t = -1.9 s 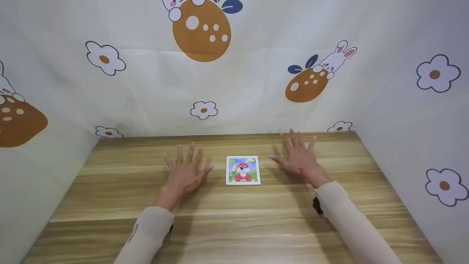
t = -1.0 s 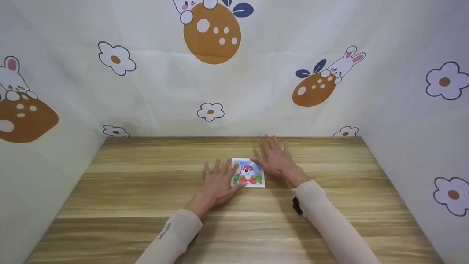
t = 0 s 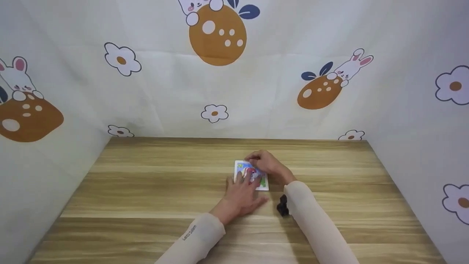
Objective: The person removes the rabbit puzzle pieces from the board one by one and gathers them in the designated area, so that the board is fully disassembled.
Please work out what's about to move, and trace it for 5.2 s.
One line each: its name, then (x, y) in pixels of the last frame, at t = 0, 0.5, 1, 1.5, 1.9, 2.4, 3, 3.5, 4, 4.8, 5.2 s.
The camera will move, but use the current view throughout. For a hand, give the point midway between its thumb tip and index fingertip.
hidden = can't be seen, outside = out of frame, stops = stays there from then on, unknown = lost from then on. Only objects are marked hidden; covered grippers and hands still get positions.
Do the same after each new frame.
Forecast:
green and blue corner puzzle piece: (241, 166) (241, 166) (241, 166) (241, 166) (241, 166) (241, 166) (241, 166) (240, 166) (259, 159) (279, 166) (280, 168)
right hand: (245, 163) (242, 164) (243, 165) (243, 165) (242, 165) (241, 166) (241, 162) (240, 164) (259, 157) (279, 164) (277, 166)

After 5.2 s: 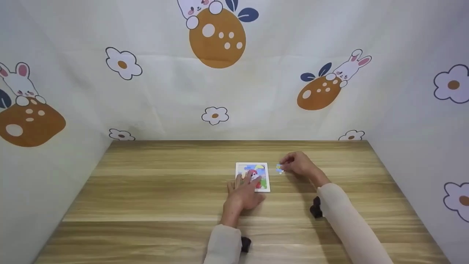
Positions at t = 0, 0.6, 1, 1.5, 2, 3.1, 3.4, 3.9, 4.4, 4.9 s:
blue and red edge puzzle piece: (251, 169) (251, 169) (251, 169) (251, 169) (252, 168) (258, 163) (272, 159) (289, 166) stops
left hand: (259, 188) (263, 187) (269, 191) stops
right hand: (279, 168) (274, 164) (263, 163) (250, 166) (249, 169) (255, 162) (268, 156) (286, 163) (288, 168) (282, 165)

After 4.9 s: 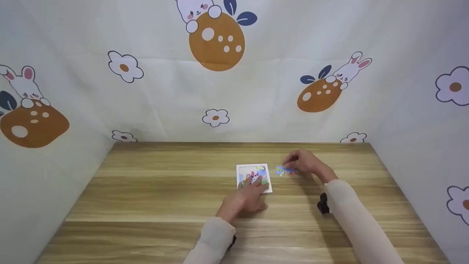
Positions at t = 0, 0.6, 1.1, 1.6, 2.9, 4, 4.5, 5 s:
yellow and blue corner puzzle piece: (262, 169) (262, 169) (262, 171) (262, 171) (262, 171) (303, 168) stops
right hand: (283, 167) (263, 171) (259, 175) (260, 175) (261, 172) (302, 165) (304, 169) (303, 172)

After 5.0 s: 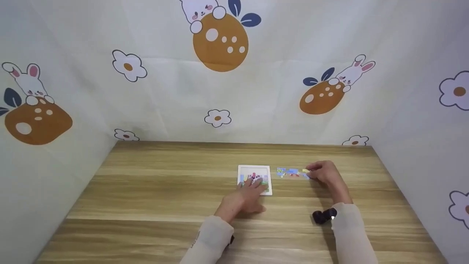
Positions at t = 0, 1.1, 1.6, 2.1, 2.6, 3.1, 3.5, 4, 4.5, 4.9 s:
blue edge puzzle piece with rabbit ear: (243, 178) (243, 178) (243, 178) (243, 178) (244, 179) (244, 179) (244, 178) (266, 171) (280, 179) (281, 183)
right hand: (304, 174) (281, 165) (264, 171) (249, 174) (248, 177) (247, 177) (246, 176) (268, 167) (281, 178) (281, 184)

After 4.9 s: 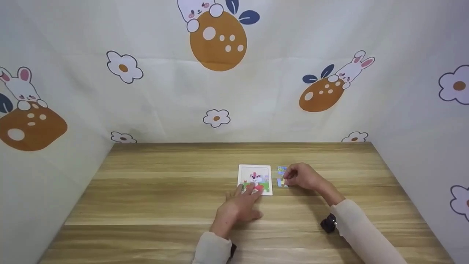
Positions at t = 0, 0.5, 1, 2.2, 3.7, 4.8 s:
rabbit face puzzle piece: (255, 178) (255, 178) (255, 178) (256, 178) (289, 175) (295, 181)
left hand: (259, 203) (260, 203) (269, 204) stops
right hand: (282, 183) (283, 180) (269, 172) (255, 176) (287, 171) (290, 179)

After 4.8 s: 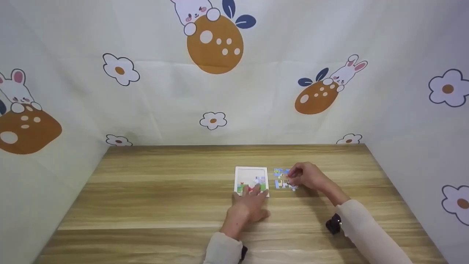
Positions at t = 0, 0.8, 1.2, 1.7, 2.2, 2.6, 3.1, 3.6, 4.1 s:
blue and green edge puzzle piece: (261, 180) (260, 180) (260, 180) (259, 179) (275, 173) (293, 174) (303, 181) stops
right hand: (286, 181) (260, 180) (259, 181) (260, 179) (276, 171) (295, 174) (304, 181) (304, 185) (300, 184)

